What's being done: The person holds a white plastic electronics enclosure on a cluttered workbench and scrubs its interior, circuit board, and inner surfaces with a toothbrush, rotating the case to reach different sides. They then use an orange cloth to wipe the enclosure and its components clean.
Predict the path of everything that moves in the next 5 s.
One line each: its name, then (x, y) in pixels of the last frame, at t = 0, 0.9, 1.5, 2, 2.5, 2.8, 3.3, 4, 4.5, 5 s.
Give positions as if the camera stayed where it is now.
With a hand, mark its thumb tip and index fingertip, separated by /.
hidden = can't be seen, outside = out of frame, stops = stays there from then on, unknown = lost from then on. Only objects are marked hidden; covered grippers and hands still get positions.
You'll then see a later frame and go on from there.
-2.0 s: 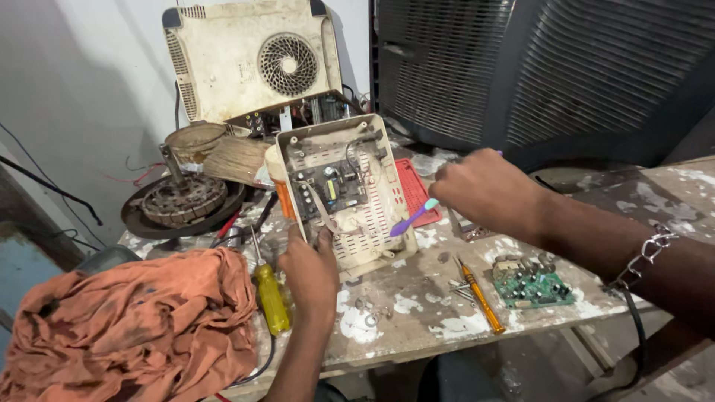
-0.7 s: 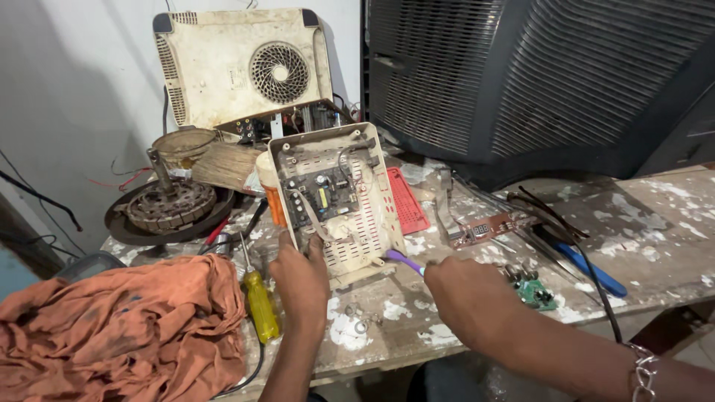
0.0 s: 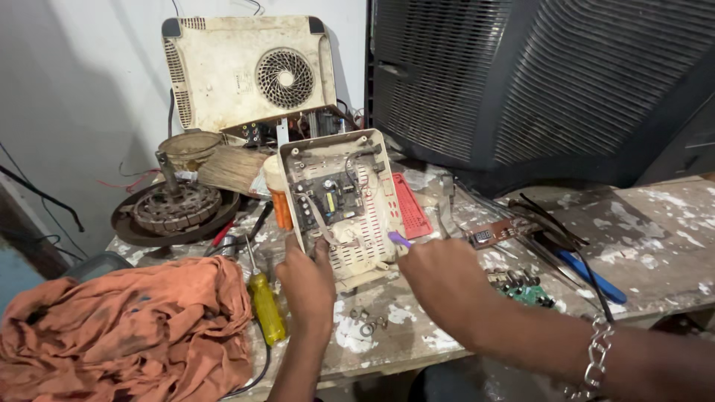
purple toothbrush: (409, 246) (407, 259) (409, 231) (421, 254) (422, 252) (413, 262) (419, 257) (431, 238) (407, 247) (412, 219)
right hand: (420, 272)/(419, 276) (428, 260)/(431, 266) (435, 236)/(434, 232) (447, 257)/(450, 256) (444, 259)/(447, 263) (437, 279)/(438, 282) (444, 281)/(444, 283) (451, 238)/(451, 237) (428, 233)/(432, 240) (420, 223)/(427, 227)

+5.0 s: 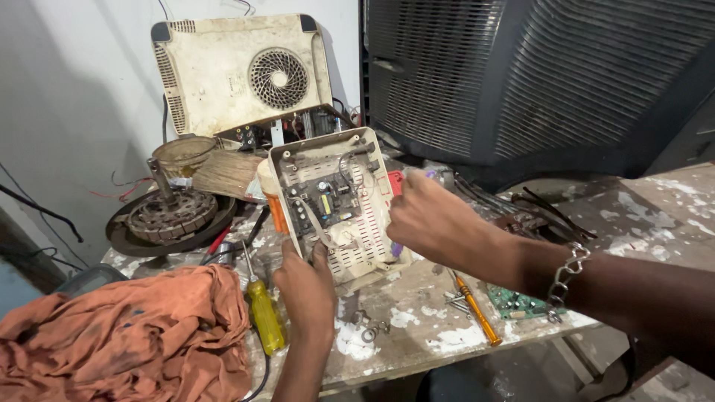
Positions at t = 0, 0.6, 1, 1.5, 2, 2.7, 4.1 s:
white plastic electronics enclosure: (337, 208) (339, 208) (340, 207) (341, 205) (344, 207) (349, 206) (361, 206)
purple toothbrush: (406, 223) (410, 221) (411, 217) (411, 218) (426, 225) (383, 266) (375, 255)
left hand: (321, 247)/(299, 245) (322, 246)/(305, 246) (323, 249)/(303, 245) (322, 244)/(306, 243) (323, 240)/(306, 239) (286, 216)/(315, 258) (297, 235)/(316, 241)
right hand: (414, 227)/(421, 231) (418, 224)/(426, 230) (422, 217)/(429, 221) (420, 217)/(429, 223) (452, 230)/(448, 226) (414, 273)/(400, 266) (414, 268)/(403, 246)

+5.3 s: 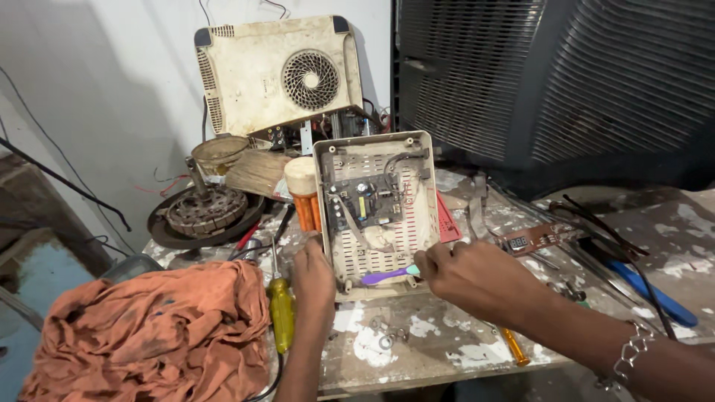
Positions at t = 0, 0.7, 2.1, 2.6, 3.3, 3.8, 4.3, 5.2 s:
purple toothbrush: (411, 270) (408, 262) (425, 262) (414, 250) (428, 262) (360, 194) (348, 192) (358, 203)
dark circuit board with ribbon cable: (362, 203) (362, 203) (362, 203) (362, 203) (362, 203) (362, 203) (344, 193) (351, 187)
right hand: (449, 272)/(438, 252) (454, 278)/(433, 248) (466, 286)/(448, 253) (455, 273)/(439, 241) (463, 269)/(453, 248) (378, 234)/(360, 162) (372, 227)/(353, 161) (365, 227)/(358, 152)

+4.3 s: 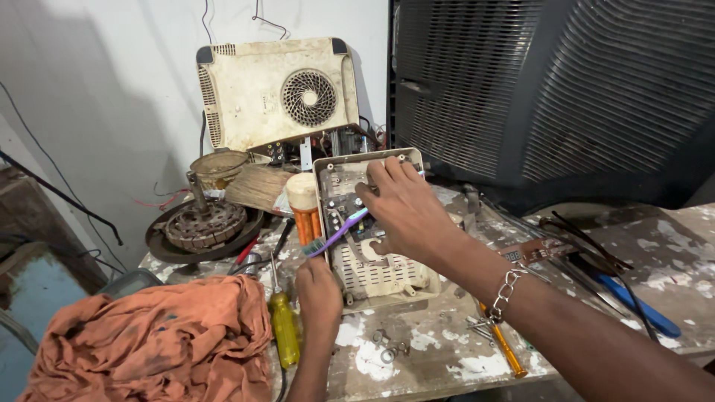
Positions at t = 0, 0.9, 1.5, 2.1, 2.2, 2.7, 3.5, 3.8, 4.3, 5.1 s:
purple toothbrush: (357, 216) (369, 226) (401, 204) (451, 165) (455, 166) (399, 256) (436, 212) (412, 224) (393, 189) (421, 141)
dark circuit board with ribbon cable: (357, 219) (363, 215) (378, 182) (402, 164) (402, 164) (367, 226) (357, 249) stops
left hand: (312, 259)/(324, 271) (313, 255)/(325, 268) (312, 252)/(330, 279) (312, 256)/(325, 270) (313, 257)/(326, 272) (315, 256)/(326, 270) (313, 254)/(321, 265) (313, 254)/(321, 262) (314, 252)/(326, 267) (317, 255)/(323, 254)
right hand: (380, 249)/(363, 187) (375, 249)/(369, 179) (384, 227)/(381, 159) (401, 189)/(397, 149) (403, 192)/(398, 151) (380, 258)/(367, 190) (417, 204)/(401, 172) (409, 195)/(387, 201) (406, 185)/(381, 180) (394, 145)/(401, 144)

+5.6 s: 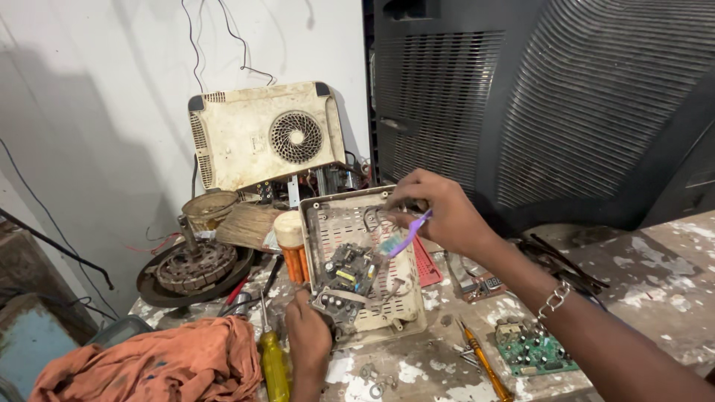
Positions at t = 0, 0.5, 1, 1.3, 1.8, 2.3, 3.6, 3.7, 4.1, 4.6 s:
purple toothbrush: (416, 226) (421, 220) (393, 244) (388, 247) (437, 190) (421, 200) (409, 204) (411, 203) (422, 203) (424, 199)
left hand: (299, 288)/(308, 295) (310, 295)/(310, 285) (305, 291)/(312, 289) (300, 286)/(312, 295) (301, 288)/(311, 297) (303, 285)/(310, 290) (300, 291)/(311, 294) (300, 292)/(308, 293) (299, 291)/(308, 298) (308, 292)/(316, 282)
right hand: (388, 222)/(387, 206) (410, 225)/(407, 208) (416, 233)/(405, 215) (405, 234)/(397, 215) (417, 211)/(418, 207) (409, 225)/(413, 227) (403, 220)/(409, 225) (402, 221)/(407, 225) (406, 225)/(411, 224) (419, 212)/(415, 221)

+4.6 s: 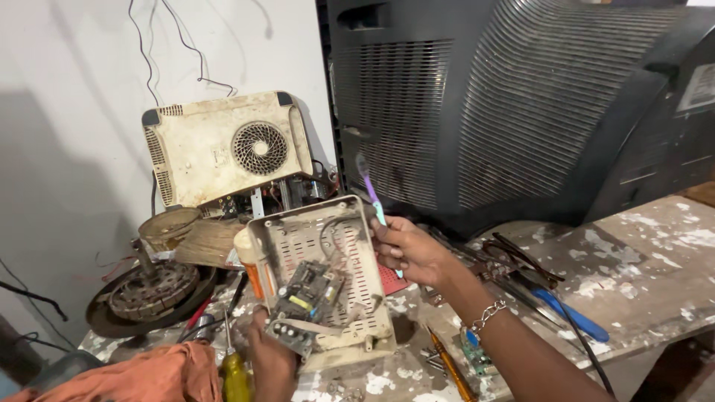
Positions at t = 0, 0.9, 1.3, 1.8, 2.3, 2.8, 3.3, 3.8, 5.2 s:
white plastic electronics enclosure: (323, 283) (330, 298) (333, 301) (327, 283) (319, 275) (319, 278) (322, 278) (322, 279) (317, 275)
purple toothbrush: (378, 209) (359, 199) (369, 201) (384, 195) (387, 211) (387, 222) (363, 251) (350, 261) (370, 234)
dark circuit board with ribbon cable: (305, 306) (300, 319) (300, 321) (298, 309) (310, 305) (367, 313) (365, 321) (360, 316) (358, 313)
left hand: (269, 310)/(277, 299) (147, 321)/(156, 305) (248, 320)/(255, 309) (269, 313)/(276, 303) (268, 323)/(269, 291) (274, 298)/(277, 297) (286, 307)/(283, 313) (290, 308)/(283, 311) (285, 306)/(284, 317)
right hand: (373, 221)/(371, 231) (361, 262)/(328, 205) (359, 253)/(337, 204) (362, 228)/(366, 202) (369, 241)/(369, 222) (368, 239)/(372, 230) (376, 256)/(371, 226) (368, 244)/(371, 232) (359, 242)/(361, 226)

